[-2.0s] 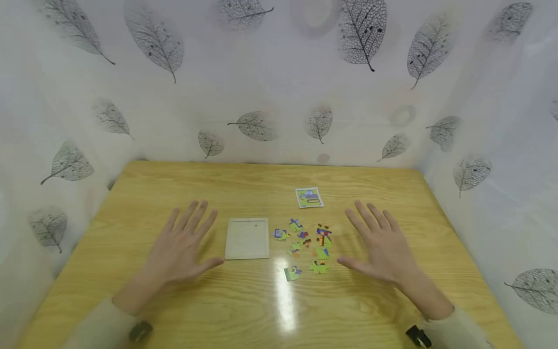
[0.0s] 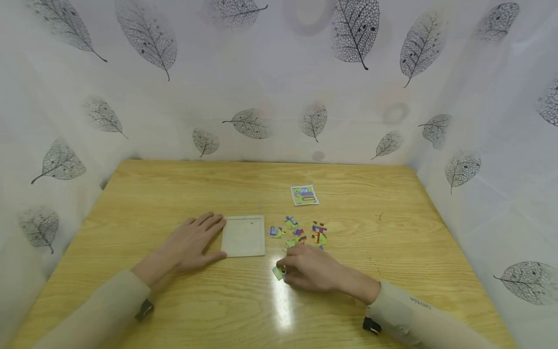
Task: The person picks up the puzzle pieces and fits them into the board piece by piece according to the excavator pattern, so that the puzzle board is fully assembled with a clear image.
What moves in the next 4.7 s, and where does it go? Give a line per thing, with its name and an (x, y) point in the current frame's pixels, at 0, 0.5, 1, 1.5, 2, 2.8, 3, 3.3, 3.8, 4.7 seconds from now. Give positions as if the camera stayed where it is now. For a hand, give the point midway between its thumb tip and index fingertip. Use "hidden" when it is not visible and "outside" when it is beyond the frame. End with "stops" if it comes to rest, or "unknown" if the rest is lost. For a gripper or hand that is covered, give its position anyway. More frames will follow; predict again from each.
green corner puzzle piece: (280, 271) (280, 272) (277, 273) (266, 258) (250, 236) (234, 226) stops
right hand: (281, 274) (282, 273) (280, 273) (271, 255) (253, 234) (236, 221) (235, 220) (234, 219) (234, 222) (252, 216)

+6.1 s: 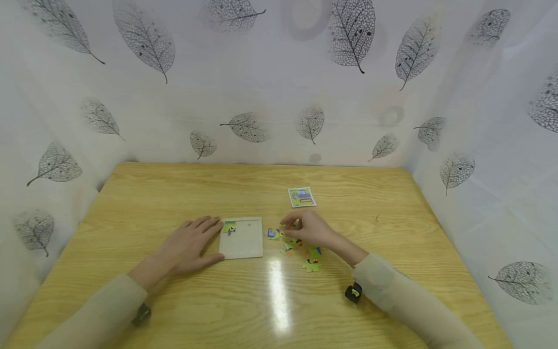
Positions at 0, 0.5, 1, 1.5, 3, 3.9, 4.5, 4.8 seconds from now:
green puzzle piece with blue cab window: (274, 234) (273, 233) (273, 233) (272, 234) (273, 237) (274, 235) (258, 227) (248, 228)
right hand: (282, 231) (274, 233) (274, 239) (271, 230) (275, 237) (277, 233) (263, 225) (252, 225)

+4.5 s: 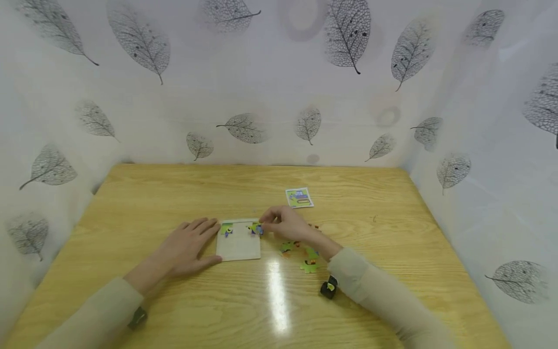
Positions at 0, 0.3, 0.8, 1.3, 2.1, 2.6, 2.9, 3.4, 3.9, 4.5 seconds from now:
green puzzle piece with blue cab window: (255, 229) (245, 229) (239, 228) stops
right hand: (260, 226) (249, 226) (241, 225) (239, 224) (238, 228) (239, 224) (255, 209) (278, 214) (285, 224) (274, 228)

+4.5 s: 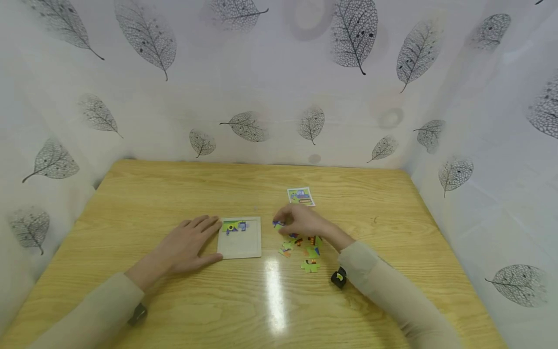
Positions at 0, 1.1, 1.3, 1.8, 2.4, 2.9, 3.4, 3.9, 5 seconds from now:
green puzzle piece with purple stripe: (279, 225) (276, 225) (277, 225) (277, 225) (278, 226) (278, 225) (276, 225) (265, 224) (251, 226)
right hand: (276, 227) (278, 227) (278, 225) (280, 225) (275, 228) (276, 227) (277, 222) (266, 220) (250, 221)

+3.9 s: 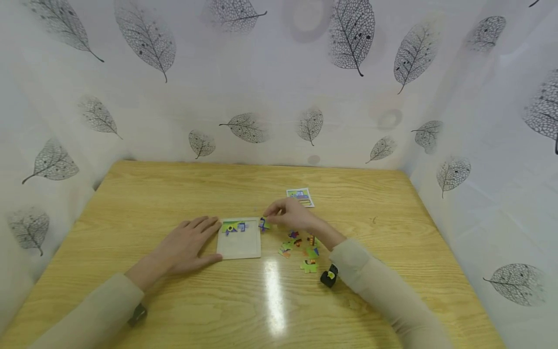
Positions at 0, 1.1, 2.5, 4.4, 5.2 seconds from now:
green puzzle piece with purple stripe: (264, 225) (250, 227) stops
green puzzle piece with orange patch: (287, 247) (287, 247) (287, 247) (280, 245) (271, 242)
right hand: (265, 220) (249, 222) (248, 229) (279, 247) (274, 239)

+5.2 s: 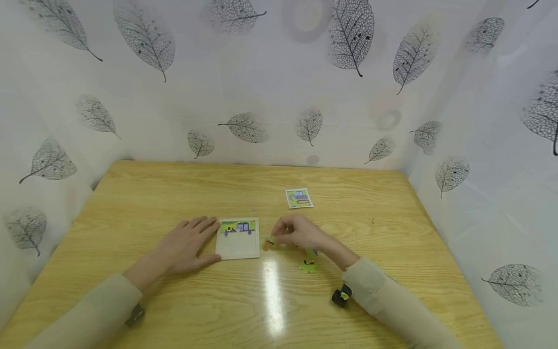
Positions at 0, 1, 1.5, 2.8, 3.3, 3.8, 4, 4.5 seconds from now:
green puzzle piece with orange patch: (270, 242) (229, 238) stops
right hand: (273, 240) (232, 237) (228, 236) (228, 239) (227, 240) (230, 238) (244, 233) (283, 226)

